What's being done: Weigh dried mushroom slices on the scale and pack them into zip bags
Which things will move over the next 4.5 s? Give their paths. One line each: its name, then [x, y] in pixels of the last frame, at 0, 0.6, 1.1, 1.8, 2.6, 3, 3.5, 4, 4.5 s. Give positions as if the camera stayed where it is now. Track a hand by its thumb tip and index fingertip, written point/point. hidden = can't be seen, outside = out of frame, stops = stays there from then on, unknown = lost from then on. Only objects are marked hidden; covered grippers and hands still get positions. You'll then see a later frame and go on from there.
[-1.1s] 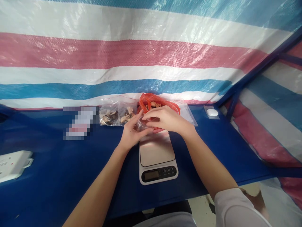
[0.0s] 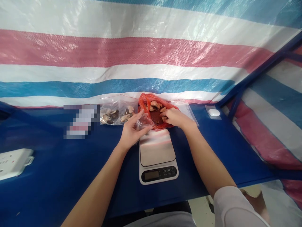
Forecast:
left hand: [152, 128]/[145, 110] [153, 128]/[146, 110] [153, 127]/[146, 110] [153, 129]/[145, 109] [151, 127]/[143, 109] [146, 124]/[139, 109] [147, 123]/[139, 109] [148, 124]/[140, 108] [149, 124]/[142, 109]
right hand: [165, 119]/[161, 122] [163, 119]/[158, 120] [161, 117]/[156, 117] [147, 121]/[144, 124] [154, 116]/[148, 115] [166, 110]/[161, 111] [164, 111]/[157, 109] [162, 112]/[158, 113] [160, 115]/[156, 115]

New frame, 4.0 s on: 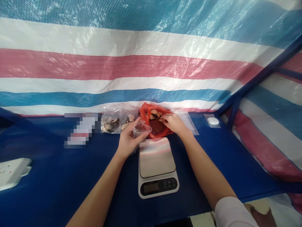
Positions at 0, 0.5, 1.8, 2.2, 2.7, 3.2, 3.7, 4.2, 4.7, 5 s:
clear zip bag of mushroom slices: [141, 131] [141, 131] [139, 134] [140, 136] [147, 139] [159, 149] [161, 150] [158, 144] stops
left hand: [148, 133]/[141, 117] [149, 133]/[143, 118] [153, 140]/[144, 117] [151, 139]/[145, 119] [154, 141]/[148, 121] [150, 155]/[148, 137] [147, 154]/[148, 140] [135, 153]/[135, 139] stops
right hand: [162, 121]/[158, 121] [160, 123]/[157, 123] [145, 135]/[140, 133] [144, 136]/[142, 136] [152, 138]/[150, 134] [176, 147]/[173, 142] [182, 144]/[178, 143] [179, 145]/[176, 138] stops

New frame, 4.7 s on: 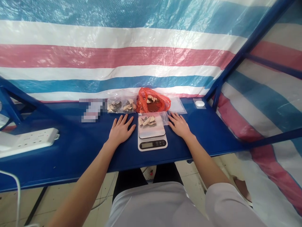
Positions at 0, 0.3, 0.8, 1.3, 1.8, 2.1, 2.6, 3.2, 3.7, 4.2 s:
left hand: [134, 126]/[133, 117] [134, 125]/[133, 117] [134, 126]/[133, 117] [134, 124]/[132, 117] [144, 122]/[145, 115] [145, 123]/[148, 118] [147, 110]/[148, 107] [149, 103]/[147, 107] [148, 102]/[146, 106] [143, 105]/[143, 106]
right hand: [168, 122]/[167, 115] [169, 122]/[167, 115] [169, 122]/[168, 115] [169, 121]/[167, 116] [168, 116]/[167, 114] [164, 119]/[165, 117] [160, 110]/[156, 108] [161, 101]/[159, 98] [158, 102]/[156, 103] [156, 105]/[155, 107]

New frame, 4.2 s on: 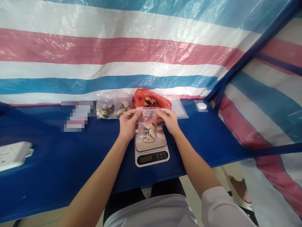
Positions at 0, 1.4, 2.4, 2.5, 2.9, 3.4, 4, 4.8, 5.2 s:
right hand: [157, 111]/[155, 112] [156, 112]/[155, 114] [157, 112]/[157, 115] [157, 112]/[157, 115] [156, 112]/[156, 115] [156, 112]/[155, 113] [151, 111]/[151, 113] [151, 114]/[151, 113] [154, 112]/[154, 113]

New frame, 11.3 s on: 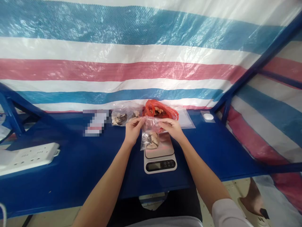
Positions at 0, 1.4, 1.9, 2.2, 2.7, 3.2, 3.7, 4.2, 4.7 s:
clear zip bag of mushroom slices: [151, 133] [118, 112] [122, 117] stops
left hand: [146, 119]/[146, 123] [123, 122]/[123, 113] [124, 123]/[125, 113] [123, 122]/[125, 113] [137, 135]/[139, 128] [140, 136]/[139, 127] stops
right hand: [158, 124]/[157, 122] [124, 109]/[125, 104] [126, 122]/[125, 113] [128, 120]/[125, 114] [172, 132]/[167, 127] [175, 135]/[173, 129] stops

